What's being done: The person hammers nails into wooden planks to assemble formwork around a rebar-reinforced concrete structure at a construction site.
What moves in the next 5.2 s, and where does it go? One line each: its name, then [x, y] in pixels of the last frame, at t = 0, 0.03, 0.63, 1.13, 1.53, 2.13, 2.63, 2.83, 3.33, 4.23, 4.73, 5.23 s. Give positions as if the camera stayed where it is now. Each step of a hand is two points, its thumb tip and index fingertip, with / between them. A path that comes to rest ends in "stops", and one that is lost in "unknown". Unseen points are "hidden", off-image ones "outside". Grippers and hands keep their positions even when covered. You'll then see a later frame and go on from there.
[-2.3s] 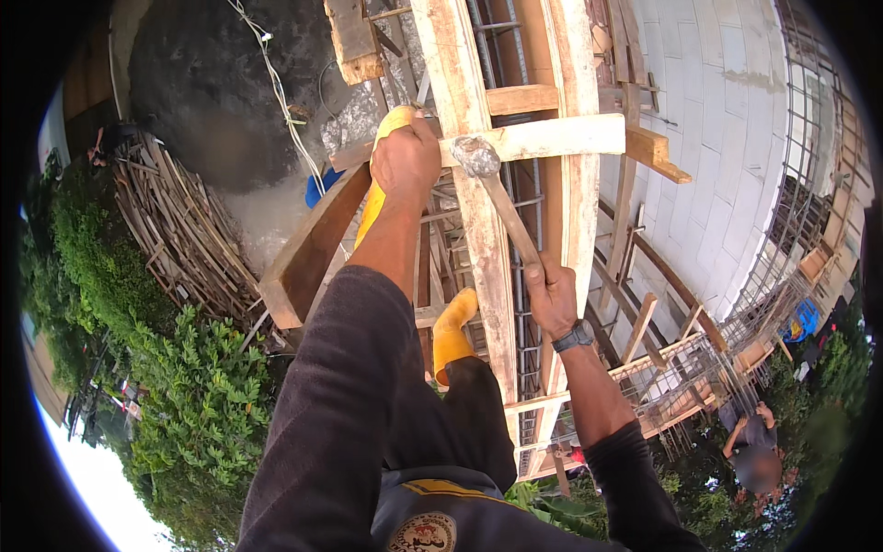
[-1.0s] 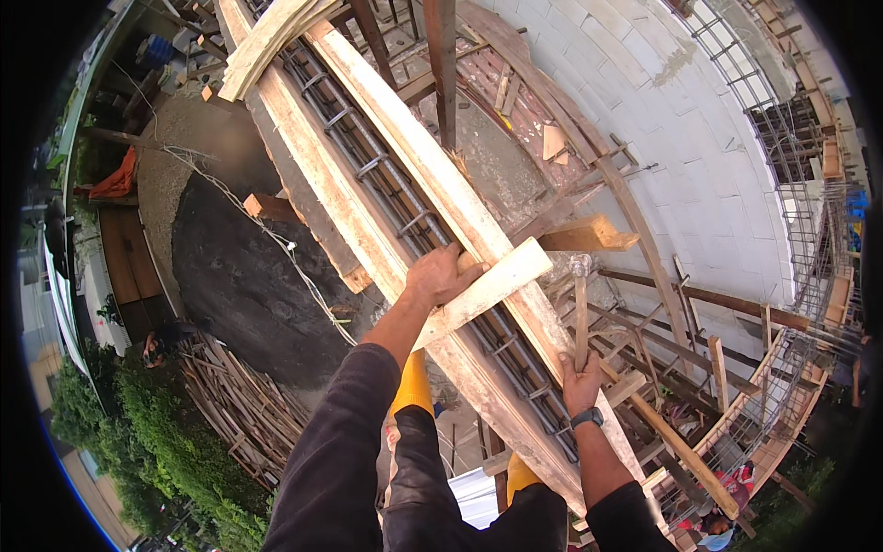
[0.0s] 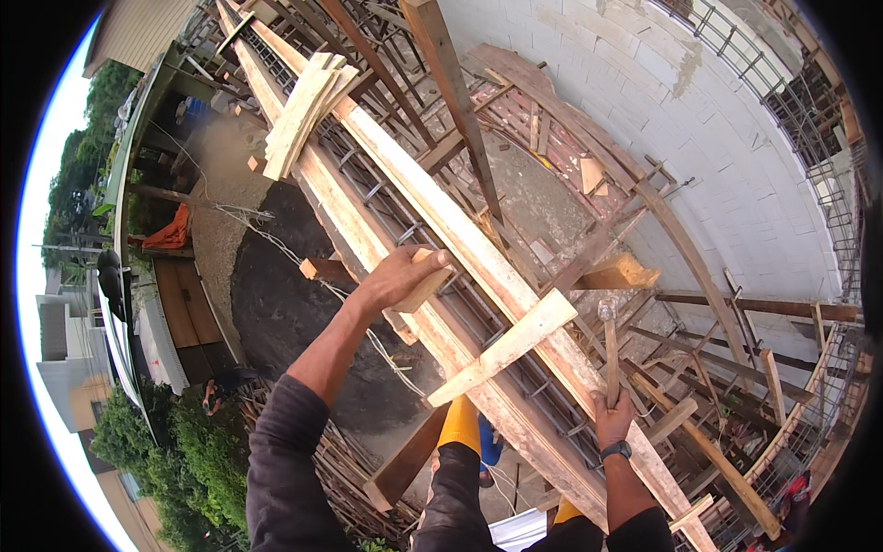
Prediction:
hammer with wooden handle: [611, 351] [613, 350] [504, 263] [426, 188] [429, 182] [449, 191] [446, 195] [443, 195] [450, 207] [473, 206] stops
short wooden block: [422, 282] [409, 277] [386, 261] [382, 263] [387, 261] [317, 144] [340, 146] stops
left hand: [449, 266]/[427, 269] [435, 264]/[412, 255] [402, 264]/[378, 256] [402, 267]/[379, 257] [403, 267]/[377, 258] [326, 151]/[315, 139] [346, 155]/[337, 143] stops
right hand: [592, 395]/[607, 393] [595, 395]/[610, 392] [529, 318]/[550, 308] [453, 239]/[472, 203] [454, 244]/[469, 198] [463, 253]/[481, 206] [459, 258]/[477, 212] [455, 257]/[474, 211] [454, 259]/[481, 217] [470, 265]/[495, 215] [466, 263]/[494, 224] [469, 264]/[499, 221]

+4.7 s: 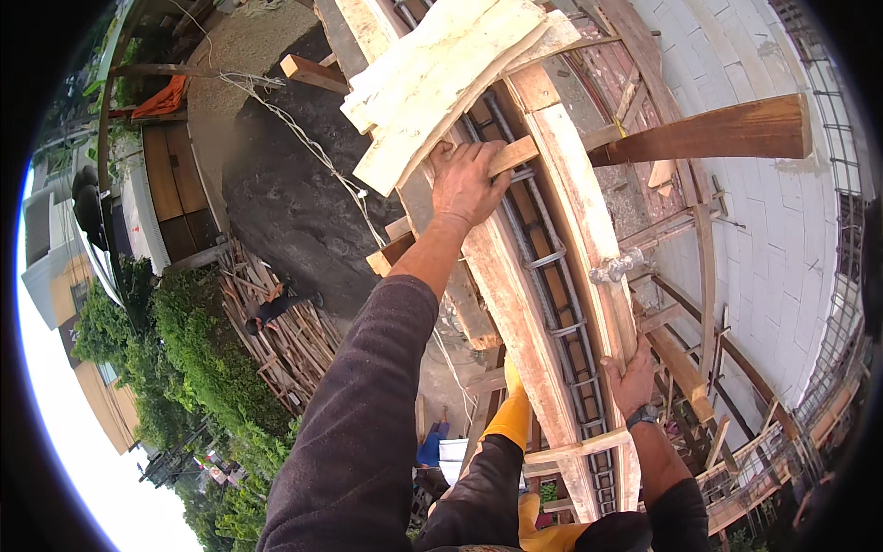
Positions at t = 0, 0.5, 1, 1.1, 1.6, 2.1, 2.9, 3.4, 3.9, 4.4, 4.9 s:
hammer with wooden handle: [622, 301] [626, 299] [626, 313] [622, 311] [603, 309] [601, 304] [608, 305] [609, 312] [618, 316] [620, 328] [609, 334]
short wooden block: [509, 156] [511, 155] [516, 163] [513, 166] [506, 179] [544, 212] [529, 233] stops
stack of short planks: [448, 76] [448, 76] [448, 76] [448, 76] [448, 76] [448, 76] [448, 76] [451, 40] outside outside outside
left hand: [509, 172]/[503, 145] [512, 171]/[504, 143] [511, 183]/[505, 154] [512, 187]/[507, 158] [500, 203]/[497, 168] [533, 216]/[530, 195] [492, 124]/[478, 137] [442, 56]/[449, 79] outside/[399, 2] [429, 10]/[412, 18] [434, 46]/[409, 51]
right hand: [607, 362]/[644, 333] [609, 364]/[649, 331] [601, 367]/[644, 337] [600, 361]/[644, 333] [577, 311]/[617, 299] [576, 314]/[615, 303] [579, 309]/[615, 304] [583, 322]/[620, 309] [592, 324]/[628, 313] [593, 332]/[630, 321] [586, 326]/[626, 325]

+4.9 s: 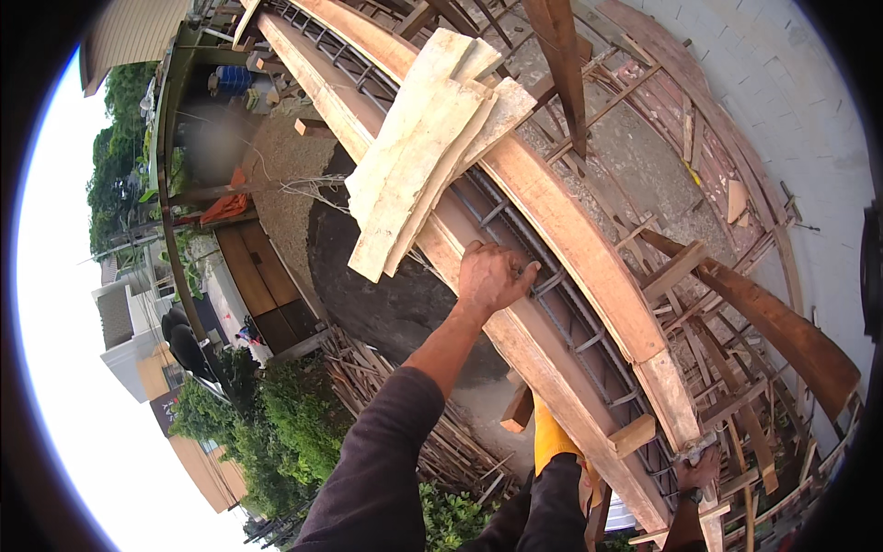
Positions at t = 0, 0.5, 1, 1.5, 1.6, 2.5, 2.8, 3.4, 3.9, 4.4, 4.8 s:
hammer with wooden handle: [695, 455] [681, 459] [680, 457] [680, 449] [680, 445] [684, 431] [684, 440] stops
rectangular wooden plank: hidden hidden hidden hidden hidden hidden hidden [383, 111] [415, 170] [566, 290] [566, 299]
left hand: [535, 267]/[511, 277] [511, 260]/[488, 271] [507, 257]/[481, 263] [520, 249]/[483, 253] [520, 250]/[484, 252] [277, 304]/[271, 300] [219, 343]/[216, 338] [400, 189]/[376, 143] [437, 248]/[429, 201] [600, 368]/[599, 322] [594, 376]/[595, 334]
right hand: [678, 454]/[710, 444] [661, 463]/[692, 449] [664, 458]/[698, 446] [665, 445]/[702, 435] [663, 444]/[702, 434] [671, 431]/[707, 424] [670, 442]/[704, 434] stops

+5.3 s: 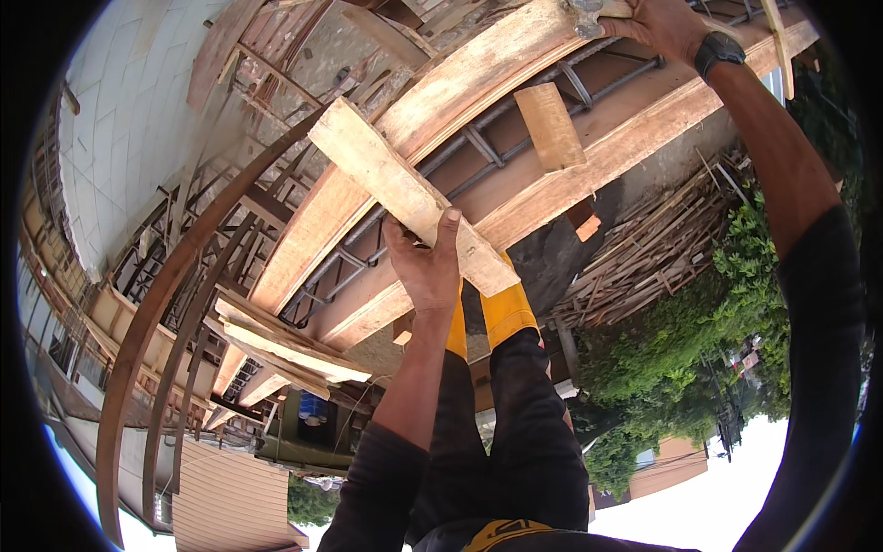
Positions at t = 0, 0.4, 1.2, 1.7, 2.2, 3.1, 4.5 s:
hammer with wooden handle: [602, 12] [605, 17] [618, 5] outside outside outside outside
rectangular wooden plank: [411, 196] [412, 194] [396, 211] [299, 292] [312, 299] stops
tapered wooden plank: hidden hidden hidden hidden [262, 350] [265, 352] [243, 409]
left hand: [451, 209]/[418, 204] [425, 211]/[423, 202] [421, 235]/[411, 226] [349, 302]/[317, 321] [329, 363]/[308, 375] [296, 373]/[297, 368] [276, 493]/[260, 486]
right hand: [600, 30]/outside [599, 30]/outside [609, 28]/outside [633, 18]/outside [651, 6]/outside [657, 2]/outside [621, 21]/outside

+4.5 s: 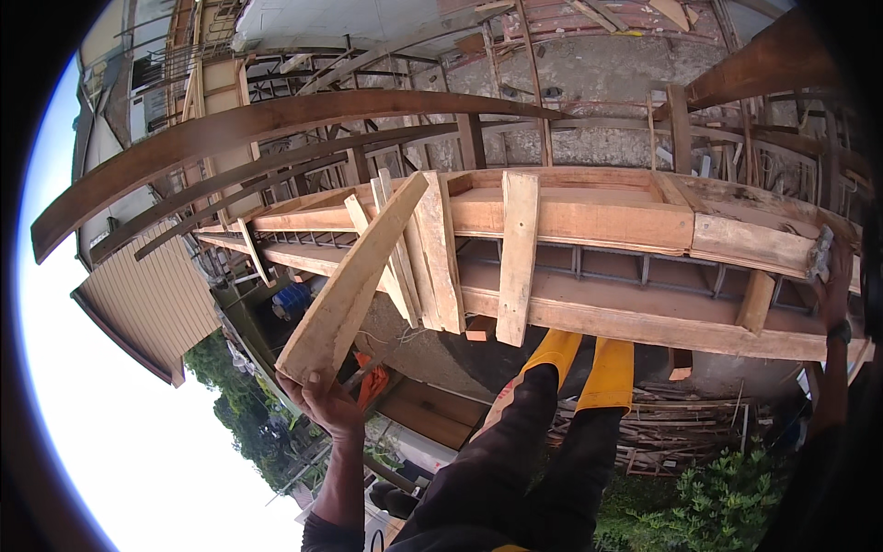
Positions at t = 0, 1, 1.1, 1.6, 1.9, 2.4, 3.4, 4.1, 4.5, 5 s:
tapered wooden plank: [353, 276] [651, 276] [642, 273] [650, 269] [659, 270] [650, 266] stops
left hand: [308, 378]/[285, 353] [664, 261]/[619, 240] [655, 290]/[635, 280] [662, 292]/[664, 287] [667, 293]/[666, 293] [665, 289]/[664, 292] [666, 290]/[665, 294] [668, 291]/[667, 293] [666, 290]/[663, 294] [540, 394]/[537, 378]

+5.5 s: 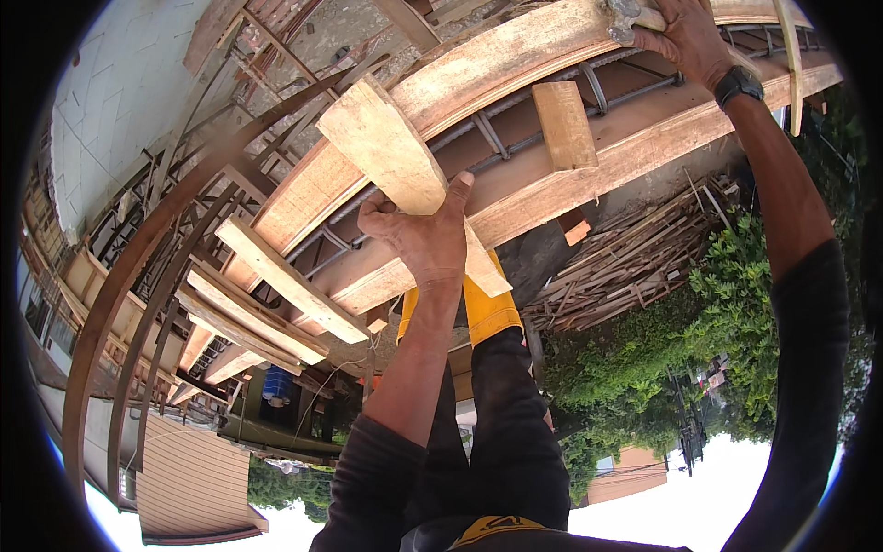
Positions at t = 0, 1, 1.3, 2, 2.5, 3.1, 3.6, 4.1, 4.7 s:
hammer with wooden handle: [637, 17] [640, 15] [643, 14] [655, 2] [645, 15] [643, 18] [647, 6] [643, 5] [646, 16]
tapered wooden plank: [411, 179] [414, 177] [420, 173] [459, 152] [433, 166] [422, 170] [434, 162] [427, 167] [427, 167]
left hand: [458, 179]/[385, 191] [430, 218]/[431, 198] [439, 203]/[423, 173] [470, 183]/[450, 158] [450, 194]/[447, 172] [438, 199]/[436, 174] [451, 190]/[437, 157] [381, 438]/[376, 428] [396, 522]/[391, 519]
right hand: [629, 40]/outside [634, 43]/outside [635, 42]/outside [651, 34]/outside [636, 43]/outside [634, 41]/outside [642, 33]/outside [638, 31]/outside [637, 42]/outside

